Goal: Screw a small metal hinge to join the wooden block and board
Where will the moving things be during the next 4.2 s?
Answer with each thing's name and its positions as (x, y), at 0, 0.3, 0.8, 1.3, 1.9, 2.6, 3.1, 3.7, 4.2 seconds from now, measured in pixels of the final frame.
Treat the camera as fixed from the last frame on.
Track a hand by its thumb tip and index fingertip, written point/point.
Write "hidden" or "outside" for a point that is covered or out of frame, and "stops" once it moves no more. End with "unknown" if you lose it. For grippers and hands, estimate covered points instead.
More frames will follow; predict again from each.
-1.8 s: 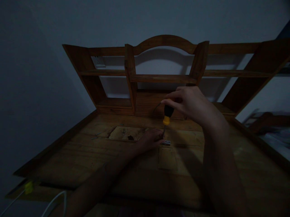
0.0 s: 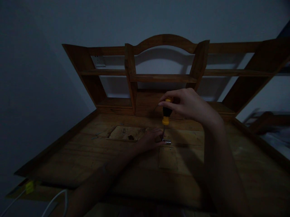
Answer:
right hand: (162, 104)/(160, 104) (168, 106)/(159, 102) (163, 106)/(163, 103) (160, 103)/(157, 102) (164, 104)/(160, 105) (162, 102)/(167, 106) (158, 102)/(165, 105) (158, 102)/(166, 106) (163, 101)/(164, 103)

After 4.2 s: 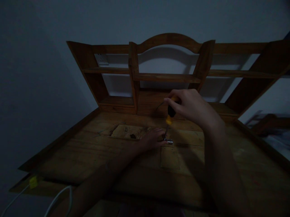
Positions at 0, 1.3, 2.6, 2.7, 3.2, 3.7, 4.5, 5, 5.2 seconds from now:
right hand: (167, 101)/(167, 102) (169, 109)/(166, 106) (167, 107)/(164, 102) (167, 107)/(165, 104) (167, 107)/(166, 105) (166, 109)/(170, 106) (167, 108)/(170, 107) (166, 107)/(171, 106) (169, 107)/(168, 105)

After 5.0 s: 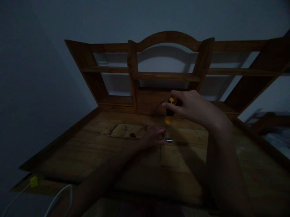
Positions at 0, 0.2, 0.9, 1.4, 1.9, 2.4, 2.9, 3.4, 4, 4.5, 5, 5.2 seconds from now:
right hand: (165, 105)/(171, 105) (168, 106)/(167, 103) (166, 105)/(171, 105) (167, 104)/(171, 102) (167, 108)/(165, 103) (168, 106)/(167, 100) (170, 106)/(166, 101) (170, 106)/(167, 103) (167, 106)/(166, 103) (167, 104)/(165, 100) (167, 105)/(167, 101) (167, 106)/(165, 101)

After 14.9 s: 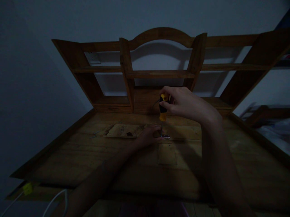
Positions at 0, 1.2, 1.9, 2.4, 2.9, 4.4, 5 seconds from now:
right hand: (162, 103)/(161, 99) (162, 100)/(162, 101) (162, 101)/(162, 99) (164, 101)/(161, 98) (162, 101)/(162, 97) (159, 102)/(163, 101) (151, 100)/(165, 101)

